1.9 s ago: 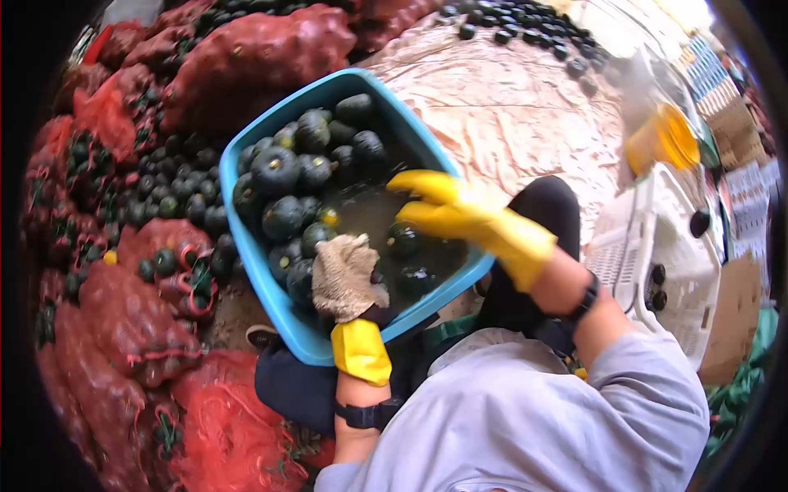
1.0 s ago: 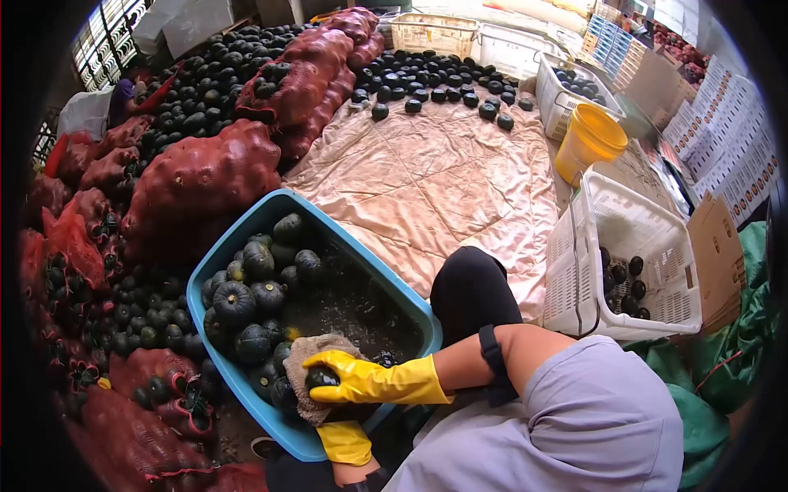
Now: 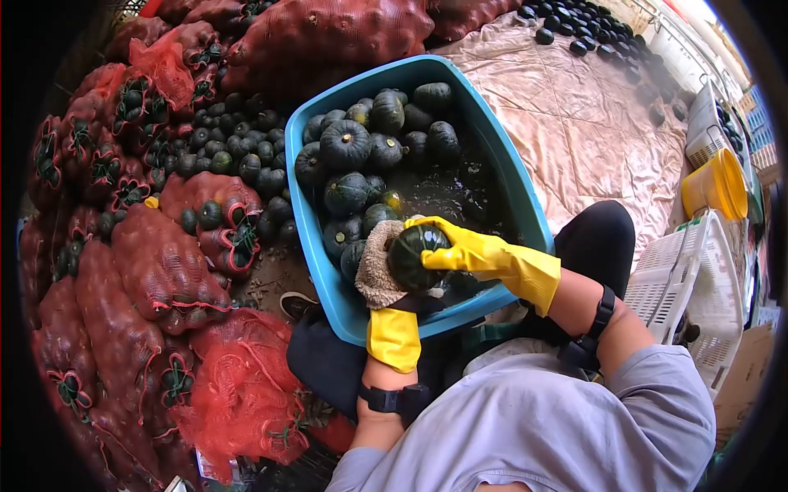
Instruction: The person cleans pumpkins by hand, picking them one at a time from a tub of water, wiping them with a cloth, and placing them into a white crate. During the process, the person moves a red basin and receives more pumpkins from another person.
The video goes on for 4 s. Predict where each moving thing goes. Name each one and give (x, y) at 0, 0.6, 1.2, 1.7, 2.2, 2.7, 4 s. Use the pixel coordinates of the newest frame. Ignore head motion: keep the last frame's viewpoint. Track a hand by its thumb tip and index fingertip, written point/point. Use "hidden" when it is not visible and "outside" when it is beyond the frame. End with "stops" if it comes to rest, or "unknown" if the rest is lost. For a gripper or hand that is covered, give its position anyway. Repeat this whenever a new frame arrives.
beige wiping cloth: (379, 264) (394, 272) (412, 261) (403, 257) (419, 264) (410, 273) (411, 267)
dark green pumpkin: hidden hidden hidden (432, 259) (418, 262) (423, 239) (440, 244)
left hand: (438, 254)/(417, 232) (439, 253)/(402, 223) (434, 249)/(428, 244) (442, 235)/(437, 232) (449, 238)/(445, 216) (429, 226)/(442, 220) (440, 232)/(433, 227)
right hand: (423, 261)/(411, 224) (416, 258)/(420, 219) (465, 213)/(477, 190) (416, 253)/(416, 232) (420, 233)/(418, 205) (419, 238)/(425, 198) (427, 262)/(427, 220)

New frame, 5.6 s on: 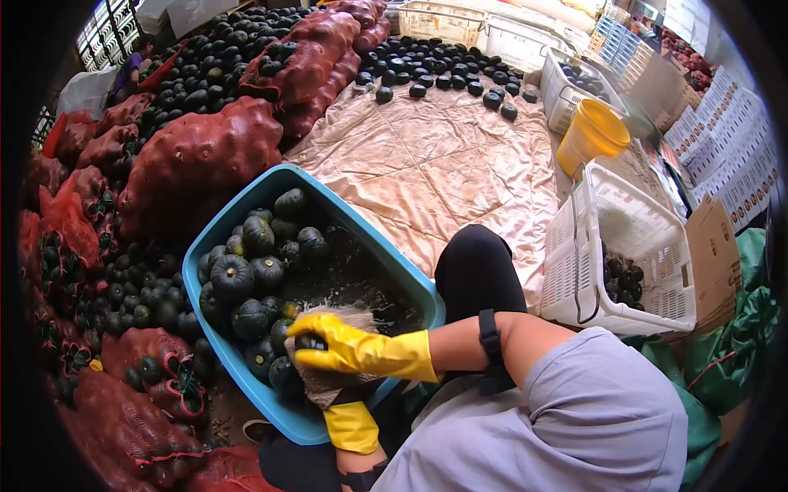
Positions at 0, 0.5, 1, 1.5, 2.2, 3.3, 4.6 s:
beige wiping cloth: (327, 363) (318, 365) (303, 370) (317, 367) (308, 370) (313, 363) (332, 361)
green pumpkin with orange patch: (313, 347) (327, 346) (328, 352) (331, 346) (322, 339) (346, 297) hidden
left hand: (305, 321)/(321, 302) (331, 331)/(316, 319) (344, 340)/(313, 325) (338, 340)/(311, 324) (333, 332)/(304, 327) (285, 334)/(310, 327) (352, 329)/(321, 318)
right hand: (302, 361)/(292, 333) (311, 342)/(305, 331) (331, 366)/(313, 332) (333, 360)/(307, 330) (322, 322)/(312, 308) (364, 258)/(322, 300) (323, 320)/(324, 303)

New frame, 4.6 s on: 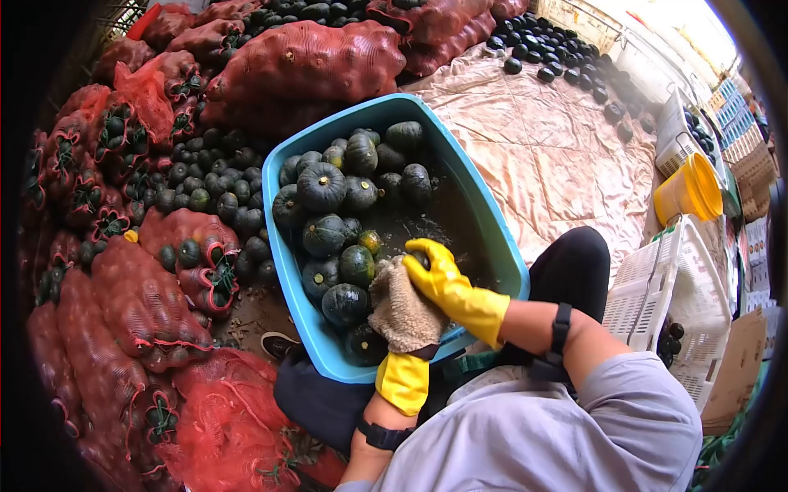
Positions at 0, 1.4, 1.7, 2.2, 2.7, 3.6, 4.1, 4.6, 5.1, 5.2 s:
beige wiping cloth: (404, 307) (373, 307) (376, 310) (386, 307) (360, 308) (376, 304) (378, 302) (403, 309) (378, 310) (378, 305)
small dark green pumpkin: (417, 263) (397, 289) (395, 285) (399, 276) (413, 291) (701, 311) hidden hidden hidden hidden
large dark green pumpkin: hidden hidden hidden hidden hidden hidden hidden (415, 248) (399, 293) (402, 278)
left hand: (437, 282)/(411, 260) (417, 286)/(389, 265) (408, 278)/(386, 263) (413, 269)/(386, 251) (412, 286)/(391, 270) (396, 277)/(398, 266) (391, 280)/(386, 264) (412, 275)/(400, 259) (430, 286)/(423, 257) (419, 276)/(384, 249)
right hand: (406, 262)/(413, 245) (393, 304)/(390, 265) (388, 286)/(388, 255) (394, 267)/(408, 230) (424, 244)/(386, 290) (599, 165)/(577, 137) (466, 292)/(450, 263) (400, 256)/(411, 225) (399, 297)/(384, 268) (403, 277)/(393, 253)

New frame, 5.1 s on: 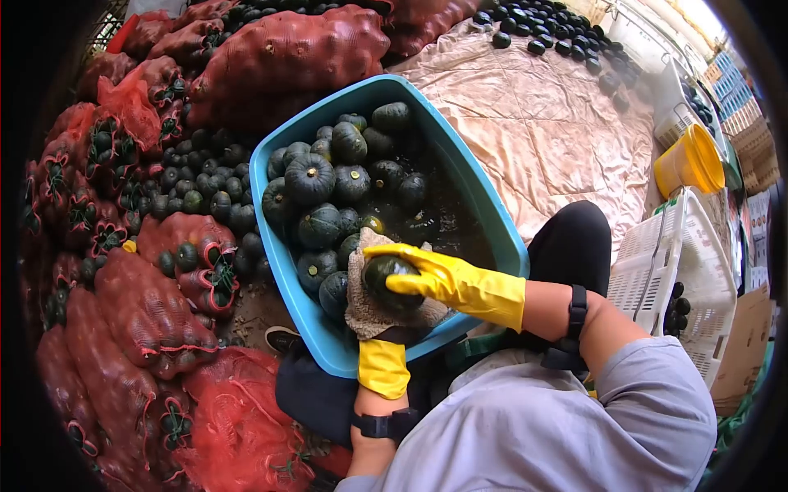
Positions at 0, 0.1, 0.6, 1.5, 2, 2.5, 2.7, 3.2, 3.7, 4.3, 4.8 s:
beige wiping cloth: (373, 299) (371, 295) (365, 300) (356, 302) (366, 308) (363, 304) (374, 296) (376, 290) (399, 296) (372, 292) (362, 294)
large dark green pumpkin: (392, 282) (398, 264) (409, 276) (411, 272) (399, 262) (407, 275) (472, 129) (500, 39) stops
dark green pumpkin: hidden hidden hidden hidden hidden hidden hidden (417, 195) (401, 236) (396, 289) (395, 283)
left hand: (425, 271)/(415, 242) (411, 262)/(374, 236) (414, 286)/(369, 254) (406, 273)/(382, 257) (380, 264)/(366, 248) (357, 266)/(376, 249) (352, 272)/(374, 253) (347, 259)/(369, 244) (429, 257)/(415, 244) (414, 268)/(402, 244) (414, 274)/(385, 252)
right hand: (390, 287)/(373, 257) (396, 263)/(384, 239) (406, 298)/(381, 244) (393, 289)/(384, 250) (376, 279)/(379, 241) (398, 291)/(409, 248) (479, 119)/(460, 117) (401, 202)/(410, 190) (382, 244)/(394, 205) (384, 293)/(377, 270) (396, 280)/(385, 251)

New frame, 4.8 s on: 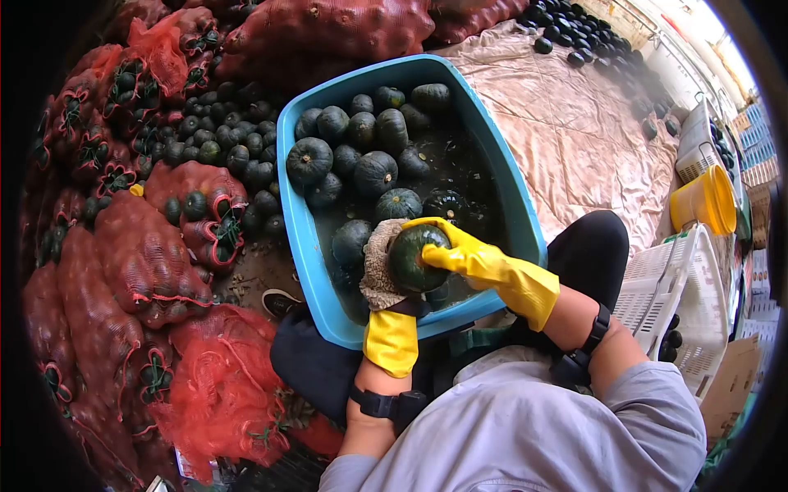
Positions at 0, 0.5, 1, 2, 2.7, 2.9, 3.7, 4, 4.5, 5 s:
beige wiping cloth: (382, 264) (385, 267) (396, 270) (407, 268) (405, 262) (402, 262) (395, 258) (393, 266) (380, 267) (393, 267)
dark green pumpkin: (419, 257) (415, 251) (422, 245) (721, 288) hidden hidden hidden hidden hidden hidden
dark green pumpkin: hidden hidden hidden (446, 211) (438, 209) (424, 251) (421, 268) (423, 252) (418, 262) (446, 248)
left hand: (438, 252)/(412, 225) (423, 239)/(410, 223) (428, 242)/(412, 225) (432, 248)/(423, 229) (427, 237)/(422, 219) (442, 238)/(430, 211) (428, 237)/(435, 221) (448, 247)/(426, 214) (434, 249)/(418, 218) (405, 242)/(416, 221)
right hand: (422, 254)/(412, 224) (418, 247)/(414, 225) (420, 257)/(421, 224) (453, 221)/(449, 179) (424, 237)/(422, 201) (415, 263)/(420, 217) (409, 267)/(404, 239) (422, 263)/(415, 212) (423, 275)/(412, 224) (455, 244)/(440, 209)

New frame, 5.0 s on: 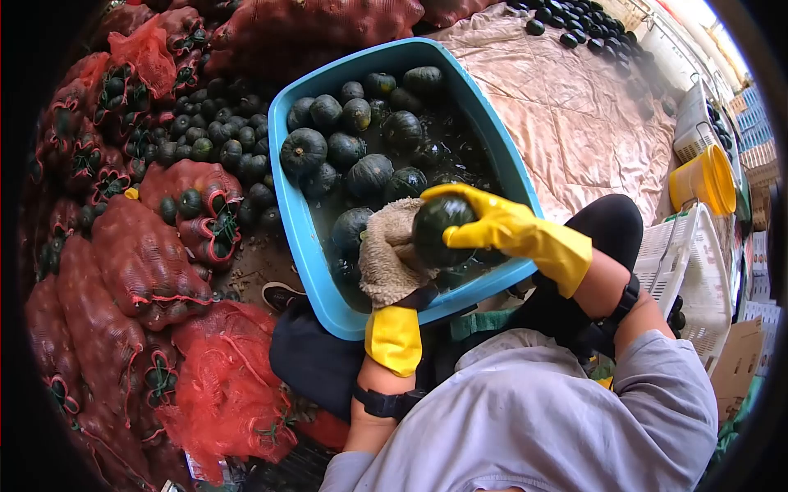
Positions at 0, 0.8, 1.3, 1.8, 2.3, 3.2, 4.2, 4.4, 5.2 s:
beige wiping cloth: (392, 252) (354, 231) (346, 248) (383, 268) (323, 261) (343, 262) (341, 220) (321, 230) (365, 196)
left hand: (403, 226)/(413, 204) (359, 195)/(353, 193) (377, 267)/(365, 237) (406, 260)/(393, 250) (342, 237)/(340, 224) (360, 257)/(334, 231) (360, 216)/(354, 201) (340, 213)/(344, 210) (391, 188)/(382, 185)
right hand: (453, 226)/(436, 190) (359, 187)/(345, 166) (367, 206)/(362, 183) (402, 236)/(379, 199) (321, 155)/(314, 149) (354, 173)/(360, 170) (362, 147)/(361, 123) (359, 208)/(359, 188) (407, 172)/(417, 169)

